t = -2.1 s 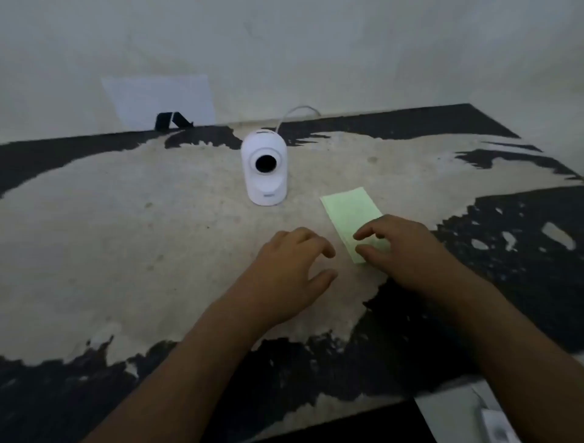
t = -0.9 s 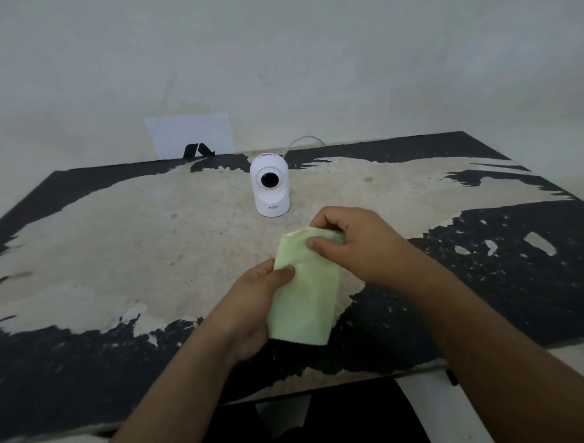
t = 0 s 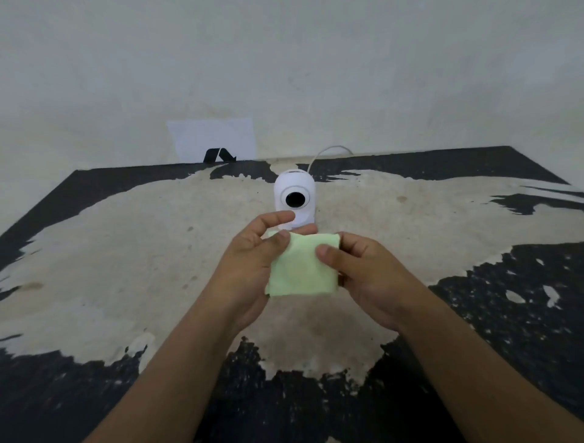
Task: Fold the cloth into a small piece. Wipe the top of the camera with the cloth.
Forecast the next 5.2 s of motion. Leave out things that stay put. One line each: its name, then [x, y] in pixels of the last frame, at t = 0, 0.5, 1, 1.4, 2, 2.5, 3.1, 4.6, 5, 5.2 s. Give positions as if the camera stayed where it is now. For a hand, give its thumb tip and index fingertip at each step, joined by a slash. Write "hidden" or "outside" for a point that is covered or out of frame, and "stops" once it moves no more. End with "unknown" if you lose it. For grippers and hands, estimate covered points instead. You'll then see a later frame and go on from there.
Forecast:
light green cloth: [302, 265] [329, 203] [315, 209] [317, 198] [314, 204] [316, 209] [286, 224] [277, 181] [274, 201] [279, 177]
left hand: [283, 229]/[292, 216] [299, 234]/[262, 189] [302, 227]/[280, 193] [302, 229]/[278, 193] [300, 228]/[279, 196] [301, 230]/[278, 197] [282, 218]/[286, 215] [279, 190]/[285, 170] [281, 207]/[285, 202] [286, 187]/[282, 166]
right hand: [317, 246]/[311, 251] [331, 192]/[334, 200] [293, 213]/[307, 180] [292, 190]/[305, 184] [294, 193]/[306, 189] [294, 202]/[301, 202] [294, 208]/[285, 205] [306, 177]/[305, 173] stops

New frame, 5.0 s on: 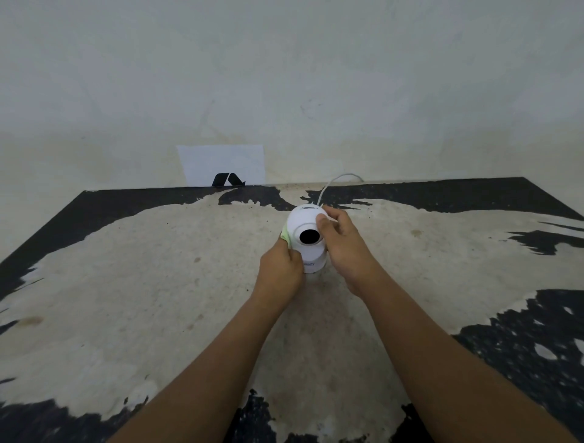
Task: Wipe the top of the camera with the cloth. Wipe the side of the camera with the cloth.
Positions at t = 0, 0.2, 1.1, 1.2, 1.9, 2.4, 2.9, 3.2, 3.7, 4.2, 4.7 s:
light green cloth: [286, 236] [292, 213] [302, 240] [303, 227] [303, 219] [312, 208] [299, 213] [325, 221] [317, 205] [337, 268] [309, 271]
left hand: [293, 243]/[296, 236] [300, 225]/[296, 201] [290, 222]/[311, 231] [287, 204]/[302, 206] [312, 255]/[298, 223] [317, 263]/[295, 232] [315, 264]/[295, 233] [315, 263]/[298, 232] [315, 265]/[296, 228] [304, 264]/[290, 229] [299, 266]/[295, 273]
right hand: [320, 214]/[319, 208] [321, 214]/[319, 208] [308, 244]/[302, 224] [317, 232]/[319, 226] [291, 229]/[293, 215] [294, 207]/[300, 202] [275, 210]/[286, 213] [299, 223]/[309, 205] [302, 197]/[298, 206] [346, 259]/[332, 261] [320, 254]/[312, 257]

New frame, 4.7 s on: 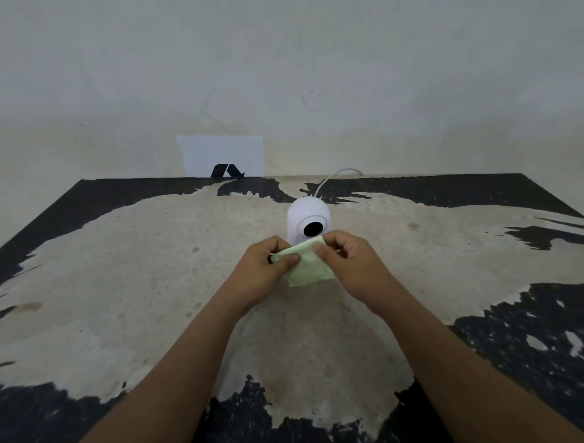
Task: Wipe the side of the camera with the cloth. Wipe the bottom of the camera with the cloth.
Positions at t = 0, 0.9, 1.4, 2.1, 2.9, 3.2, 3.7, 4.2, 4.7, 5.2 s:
light green cloth: [307, 261] [299, 255] [321, 252] [310, 258] [298, 273] [308, 281] [313, 266] [278, 260] [310, 269] [280, 264]
left hand: [297, 256]/[293, 262] [295, 242]/[277, 218] [320, 240]/[287, 219] [306, 242]/[284, 224] [289, 262]/[284, 268] [299, 266]/[298, 270] [292, 200]/[302, 202] stops
right hand: [318, 244]/[311, 247] [316, 202]/[319, 209] [317, 204]/[320, 209] [318, 205]/[321, 209] [318, 222]/[333, 206] [314, 274]/[319, 274] [312, 257]/[326, 235] [281, 247]/[322, 227] [311, 260]/[321, 232] [286, 256]/[323, 233]

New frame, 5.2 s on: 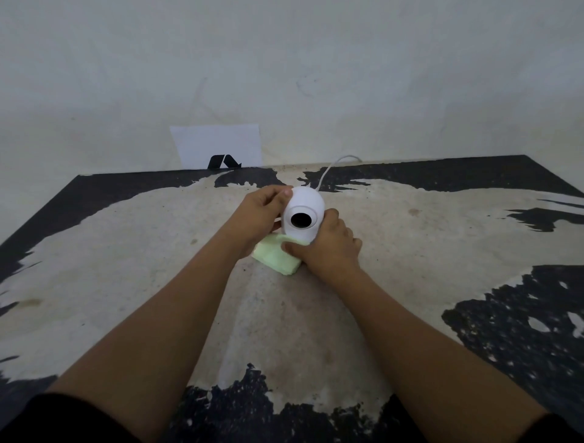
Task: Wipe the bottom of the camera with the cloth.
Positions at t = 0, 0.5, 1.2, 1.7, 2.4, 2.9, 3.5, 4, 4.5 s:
light green cloth: [278, 254] [318, 253] [284, 247] [320, 250] [296, 218] [310, 215] [297, 222] [300, 234] [309, 222]
left hand: [288, 191]/[297, 192] [288, 191]/[297, 191] [289, 190]/[298, 191] [291, 207]/[278, 188] [283, 216]/[276, 218] [313, 222]/[282, 204] [288, 222]/[278, 208] [289, 225]/[280, 204] [301, 215]/[283, 206]
right hand: [284, 246]/[321, 221] [319, 243]/[321, 220] [289, 234]/[314, 219] [320, 236]/[322, 240] [314, 194]/[305, 188] stops

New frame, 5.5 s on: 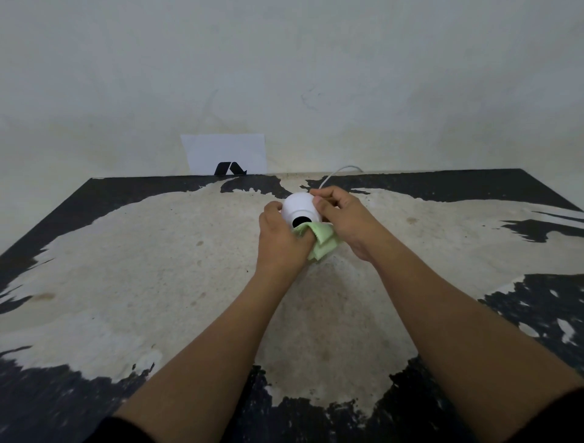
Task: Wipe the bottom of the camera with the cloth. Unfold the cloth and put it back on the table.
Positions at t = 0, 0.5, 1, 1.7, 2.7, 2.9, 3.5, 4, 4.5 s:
light green cloth: [319, 238] [292, 207] [302, 180] [297, 187] [306, 190] [325, 230] [347, 251] [392, 273] [423, 279]
left hand: [309, 228]/[284, 207] [271, 204]/[272, 208] [284, 170]/[281, 179] [293, 194]/[273, 189] [290, 194]/[278, 200] [291, 195]/[279, 202] [287, 196]/[276, 192] [377, 264]/[377, 275] [403, 261]/[403, 272]
right hand: [314, 198]/[308, 193] [311, 197]/[311, 180] [321, 162]/[319, 170] [295, 185]/[286, 189] [324, 172]/[292, 198] [324, 189]/[301, 212] [351, 246]/[340, 238] [405, 262]/[407, 246] [445, 269]/[448, 251]

